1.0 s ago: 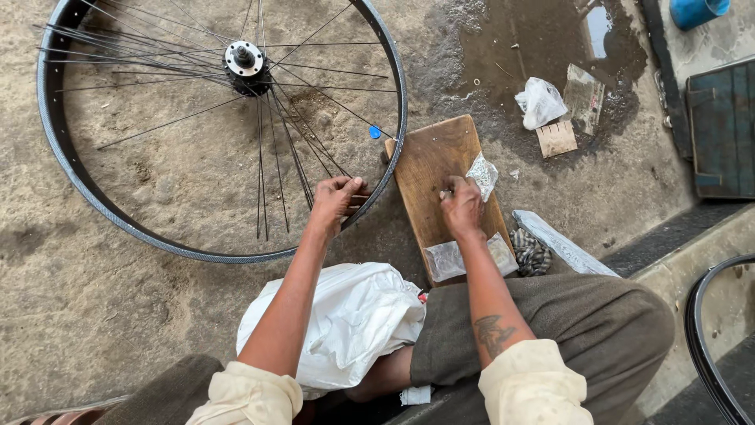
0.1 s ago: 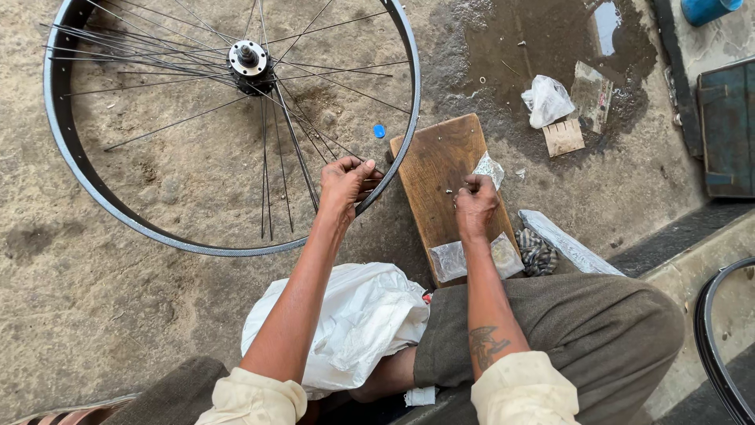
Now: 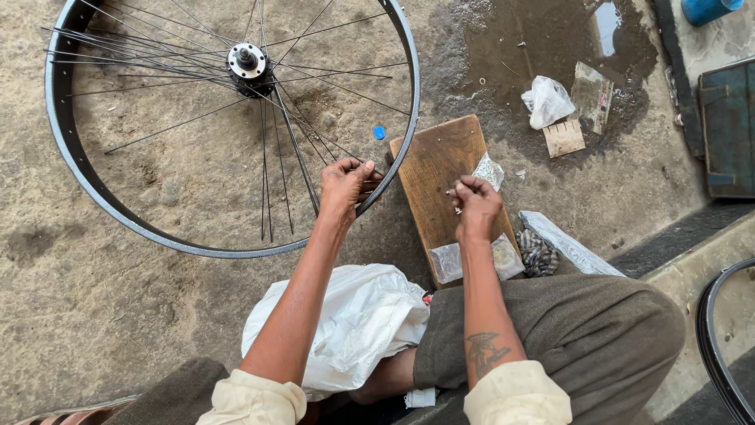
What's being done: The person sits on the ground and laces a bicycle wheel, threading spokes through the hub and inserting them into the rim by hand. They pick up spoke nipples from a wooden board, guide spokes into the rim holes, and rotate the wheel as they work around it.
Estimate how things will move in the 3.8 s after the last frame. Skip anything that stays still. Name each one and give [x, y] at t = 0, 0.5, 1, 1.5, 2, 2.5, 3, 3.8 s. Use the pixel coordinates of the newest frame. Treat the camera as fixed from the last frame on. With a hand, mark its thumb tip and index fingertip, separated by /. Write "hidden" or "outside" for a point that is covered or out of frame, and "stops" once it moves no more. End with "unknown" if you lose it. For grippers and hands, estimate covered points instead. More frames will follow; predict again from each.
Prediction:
small silver spoke nipple: [459, 183] [406, 181] hidden hidden hidden hidden hidden hidden
right hand: [460, 185]/[463, 176] [414, 179]/[408, 177] [400, 176]/[401, 170] [391, 182]/[393, 182] [397, 169]/[399, 168] [397, 168]/[398, 169] [402, 165]/[401, 166] [405, 173]/[407, 171]

